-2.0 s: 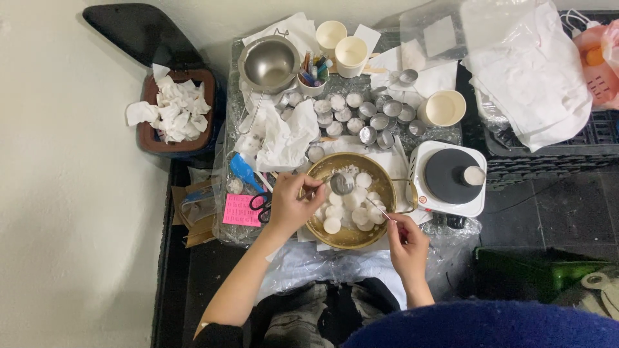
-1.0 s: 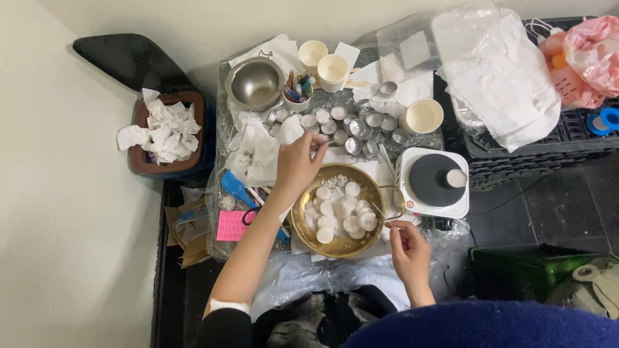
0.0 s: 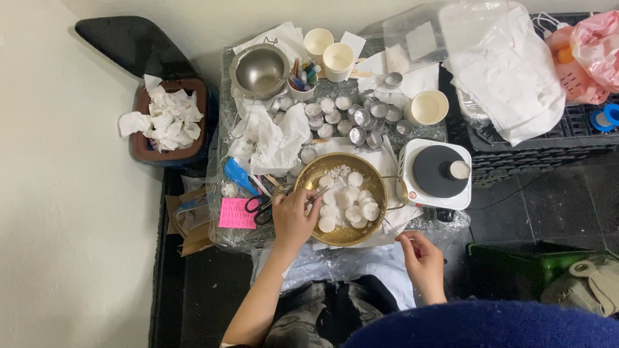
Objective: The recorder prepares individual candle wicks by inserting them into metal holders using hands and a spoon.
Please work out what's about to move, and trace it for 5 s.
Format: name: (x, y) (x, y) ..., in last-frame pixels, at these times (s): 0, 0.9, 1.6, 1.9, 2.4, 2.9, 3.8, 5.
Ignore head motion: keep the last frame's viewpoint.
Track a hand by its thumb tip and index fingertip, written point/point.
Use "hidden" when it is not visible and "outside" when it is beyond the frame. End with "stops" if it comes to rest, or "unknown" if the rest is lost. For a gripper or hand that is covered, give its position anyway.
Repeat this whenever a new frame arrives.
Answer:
metal tweezers: (318, 194) (321, 193) (348, 228) (346, 227) (337, 223) (332, 212) (325, 217) (318, 214)
pink-handled needle tool: (393, 230) (386, 229) (370, 230) (368, 229) (359, 230) (356, 225) (488, 188) (485, 184)
white tealight in metal cup: (459, 170) (459, 170) (459, 170) (459, 170) (459, 170) (459, 170) (459, 170) (453, 182)
left hand: (320, 199)/(313, 197) (321, 198)/(313, 196) (353, 232)/(350, 228) (349, 231)/(348, 226) (344, 223)/(342, 222) (336, 217)/(332, 210) (326, 222)/(323, 215) (319, 220)/(316, 212)
right hand: (402, 238)/(399, 239) (395, 238)/(395, 233) (373, 234)/(364, 236) (372, 234)/(363, 235) (366, 238)/(358, 236) (363, 232)/(365, 227) (490, 201)/(492, 195) (497, 178)/(479, 184)

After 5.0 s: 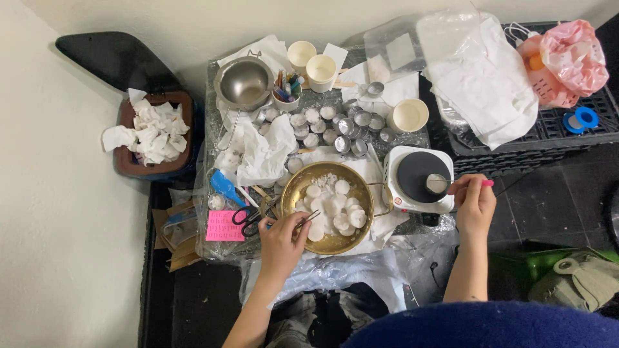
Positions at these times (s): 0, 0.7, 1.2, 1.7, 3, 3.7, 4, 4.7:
metal tweezers: (309, 218) (404, 187) (429, 183) (429, 182) (430, 181) (428, 183) (428, 183) (346, 204)
left hand: (309, 224)/(306, 217) (403, 189)/(402, 183) (426, 184)/(425, 185) (420, 184)/(421, 184) (420, 180)/(420, 181) (417, 179)/(420, 180) (418, 182)/(419, 182) (349, 210)/(348, 203)
right hand: (477, 177)/(461, 184) (482, 183)/(465, 190) (473, 184)/(457, 190) (470, 179)/(454, 188) (473, 180)/(457, 190) (476, 185)/(460, 192) (472, 180)/(455, 188) (475, 188)/(455, 195)

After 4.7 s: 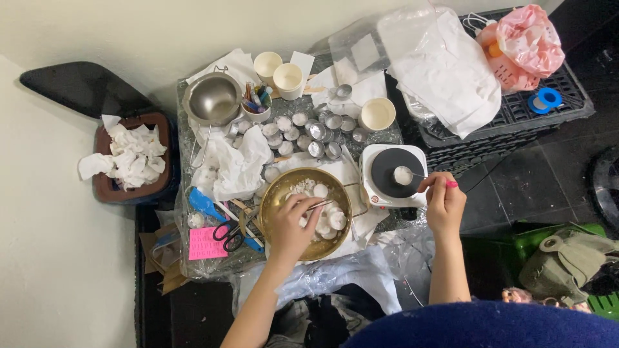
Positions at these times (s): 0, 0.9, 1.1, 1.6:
metal tweezers: (319, 204) (306, 212) stops
left hand: (323, 210)/(322, 203) (306, 217)/(306, 210) stops

